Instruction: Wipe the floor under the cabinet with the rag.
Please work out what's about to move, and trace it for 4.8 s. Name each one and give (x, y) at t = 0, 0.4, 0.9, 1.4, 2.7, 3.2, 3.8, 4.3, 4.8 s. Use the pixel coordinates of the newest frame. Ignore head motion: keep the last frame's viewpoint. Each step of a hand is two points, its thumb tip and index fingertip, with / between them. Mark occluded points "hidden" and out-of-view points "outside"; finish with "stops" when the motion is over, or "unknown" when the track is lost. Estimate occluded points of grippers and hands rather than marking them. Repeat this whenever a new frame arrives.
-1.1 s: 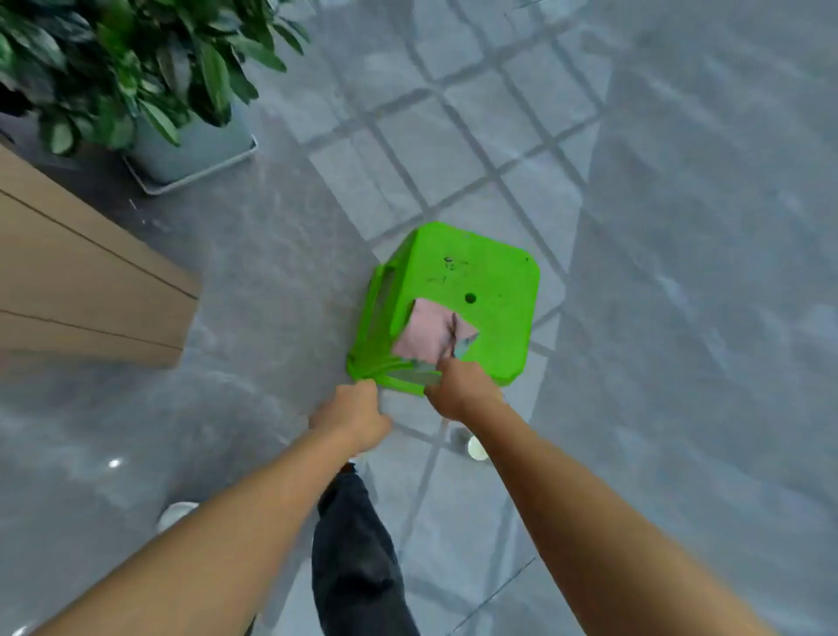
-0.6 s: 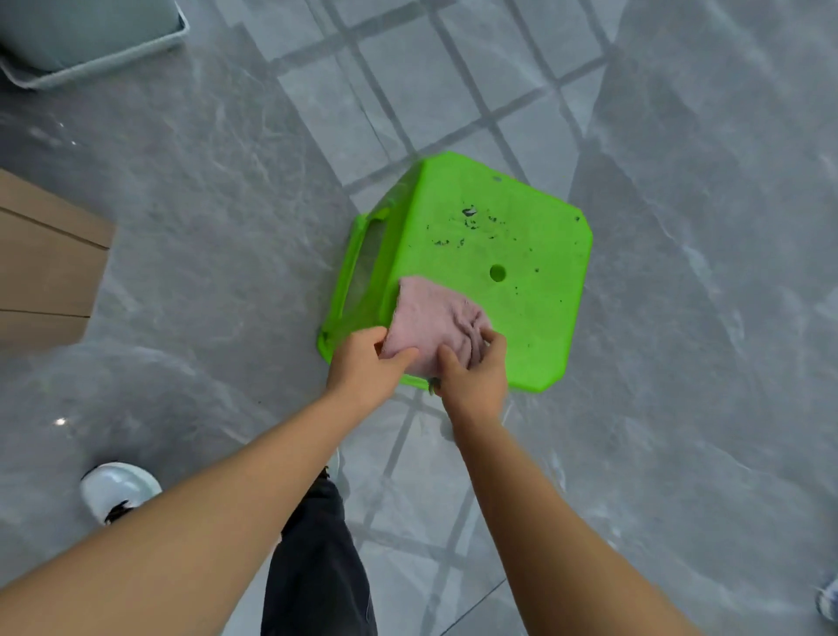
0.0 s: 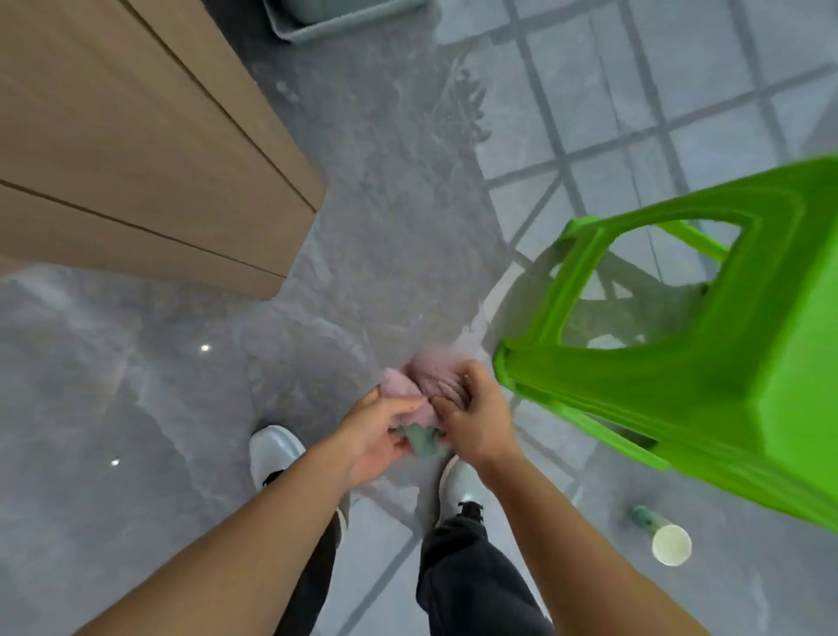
pink and green rag: (424, 393) (322, 291) (310, 293) (302, 303) (356, 214) (275, 330) (208, 321) (301, 338) (314, 345)
left hand: (425, 407)/(424, 389) (341, 308)/(327, 299) (321, 356)/(253, 348) (317, 357)/(252, 349) (320, 357)/(251, 350) (302, 366)/(237, 376) (300, 365)/(233, 378) (303, 371)/(232, 376) (309, 341)/(288, 343)
right hand: (437, 404)/(442, 379) (355, 294)/(342, 267) (313, 335)/(291, 311) (297, 347)/(281, 313) (339, 228)/(335, 205) (288, 364)/(261, 346) (222, 348)/(198, 330) (320, 374)/(288, 357) (325, 340)/(335, 337)

